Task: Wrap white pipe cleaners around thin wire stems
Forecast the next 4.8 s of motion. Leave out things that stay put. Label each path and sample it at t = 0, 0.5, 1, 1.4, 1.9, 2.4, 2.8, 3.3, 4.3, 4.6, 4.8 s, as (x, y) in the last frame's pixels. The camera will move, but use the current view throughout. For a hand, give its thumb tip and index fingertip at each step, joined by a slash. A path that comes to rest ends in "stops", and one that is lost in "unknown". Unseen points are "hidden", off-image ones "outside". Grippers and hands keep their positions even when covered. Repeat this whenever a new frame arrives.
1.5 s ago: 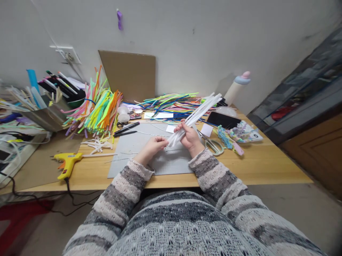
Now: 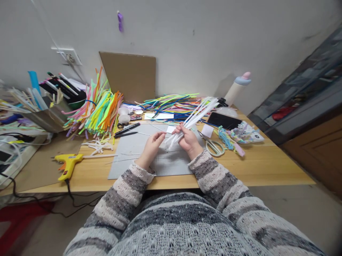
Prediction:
bundle of white pipe cleaners: (190, 122) (190, 122) (196, 121) (192, 117) (184, 123) (186, 121) (192, 122) (193, 120) (205, 119) (197, 120) (190, 121)
single white pipe cleaner: hidden hidden hidden hidden hidden hidden hidden hidden (167, 126) (127, 66) (172, 105)
left hand: (165, 134)/(167, 134) (152, 133)/(164, 133) (171, 138)/(170, 136) (171, 142)/(170, 142) (170, 140)/(168, 143) (168, 138)/(169, 137) (172, 144)/(174, 145) (173, 144)/(173, 144) (136, 126)/(136, 128) (117, 124)/(117, 126) (158, 130)/(157, 131)
right hand: (180, 122)/(183, 124) (171, 127)/(174, 126) (173, 126)/(176, 127) (169, 129)/(170, 130) (171, 126)/(172, 133) (169, 128)/(171, 132) (173, 126)/(174, 131) (173, 127)/(174, 132) (189, 117)/(190, 123) (182, 123)/(182, 123) (174, 128)/(172, 125)

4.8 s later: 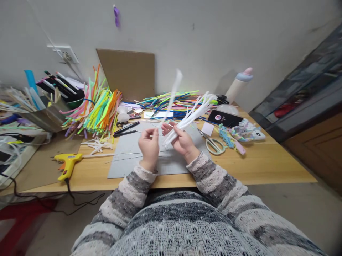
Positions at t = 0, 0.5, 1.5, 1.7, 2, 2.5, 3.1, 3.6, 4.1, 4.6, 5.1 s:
bundle of white pipe cleaners: (189, 119) (187, 120) (190, 117) (190, 119) (189, 122) (190, 118) (191, 118) (184, 118) stops
left hand: (157, 129)/(156, 130) (150, 131)/(160, 129) (169, 136)/(168, 139) (169, 136)/(168, 138) (174, 138)/(173, 134) (173, 137)/(171, 135) (177, 144)/(166, 125) (177, 146)/(166, 122) (176, 144)/(164, 122) (177, 147)/(166, 122) (174, 144)/(163, 121)
right hand: (173, 126)/(171, 123) (172, 126)/(173, 126) (172, 128)/(174, 125) (174, 126)/(176, 124) (176, 125)/(178, 123) (174, 125)/(176, 124) (176, 125)/(178, 124) (172, 129)/(173, 126) (171, 129)/(172, 128) stops

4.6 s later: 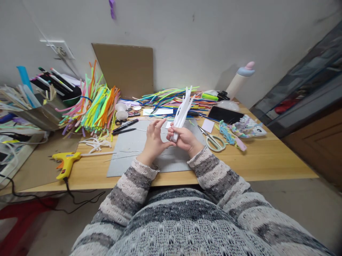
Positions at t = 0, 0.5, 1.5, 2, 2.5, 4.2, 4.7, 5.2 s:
bundle of white pipe cleaners: (182, 114) (182, 115) (148, 136) (159, 141) (157, 121) (166, 120) (168, 122) (168, 122)
left hand: (177, 145)/(166, 119) (174, 141)/(162, 118) (134, 110)/(136, 126) (136, 116)/(138, 131) (135, 102)/(146, 117) (193, 173)/(194, 167) (149, 100)/(150, 98) (134, 107)/(133, 106)
right hand: (171, 127)/(172, 125) (170, 128)/(171, 126) (164, 156)/(169, 160) (182, 157)/(187, 159) (164, 129)/(161, 127) (174, 124)/(175, 118) (107, 156)/(108, 152) (144, 169)/(135, 165)

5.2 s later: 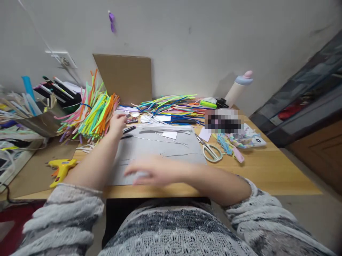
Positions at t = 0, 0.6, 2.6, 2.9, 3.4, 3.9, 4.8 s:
pair of thin wire stems: (160, 156) (160, 156) (160, 156) (150, 160) (168, 126) (197, 70) (165, 88)
left hand: (130, 114)/(129, 114) (159, 139)/(160, 140) unknown
right hand: (132, 183)/(124, 178) (172, 138)/(172, 137) (161, 168)/(162, 157) (165, 161)/(166, 161) (170, 143)/(168, 144) (174, 133)/(173, 132) (165, 144)/(163, 143)

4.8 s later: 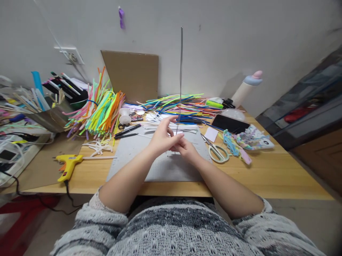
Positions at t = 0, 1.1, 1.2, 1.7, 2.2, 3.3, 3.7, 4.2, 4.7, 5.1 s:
pair of thin wire stems: (181, 85) (202, 97) (216, 63) (199, 86) (193, 87) (204, 101) (203, 103) (206, 101) (203, 102) (210, 103)
left hand: (180, 134)/(179, 122) (93, 107)/(89, 107) (123, 119)/(110, 108) (170, 146)/(171, 144) (167, 149)/(169, 148) (177, 148)/(177, 150) stops
right hand: (173, 143)/(170, 142) (201, 153)/(202, 154) (194, 147)/(195, 148) (176, 137)/(176, 135) (173, 142)/(173, 140) (176, 141)/(176, 139) (175, 142)/(175, 140) (175, 141)/(176, 140) (174, 143)/(175, 141) (176, 140)/(175, 139)

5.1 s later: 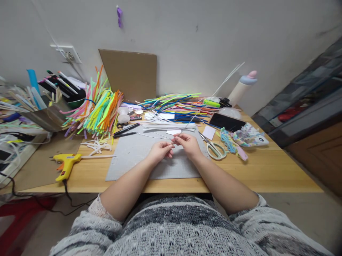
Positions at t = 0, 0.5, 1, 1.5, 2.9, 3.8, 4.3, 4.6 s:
pair of thin wire stems: (207, 102) (207, 102) (205, 105) (166, 128) (160, 155) (166, 159) stops
left hand: (175, 146)/(174, 148) (175, 147)/(175, 148) (176, 148)/(175, 149) (172, 145)/(172, 141) (129, 122)/(127, 123) (134, 121)/(136, 122) (142, 123)/(144, 126) (143, 124)/(142, 123)
right hand: (175, 137)/(174, 137) (176, 136)/(176, 136) (176, 136)/(176, 137) (165, 156)/(165, 157) (174, 174)/(175, 176) (181, 177)/(183, 179) stops

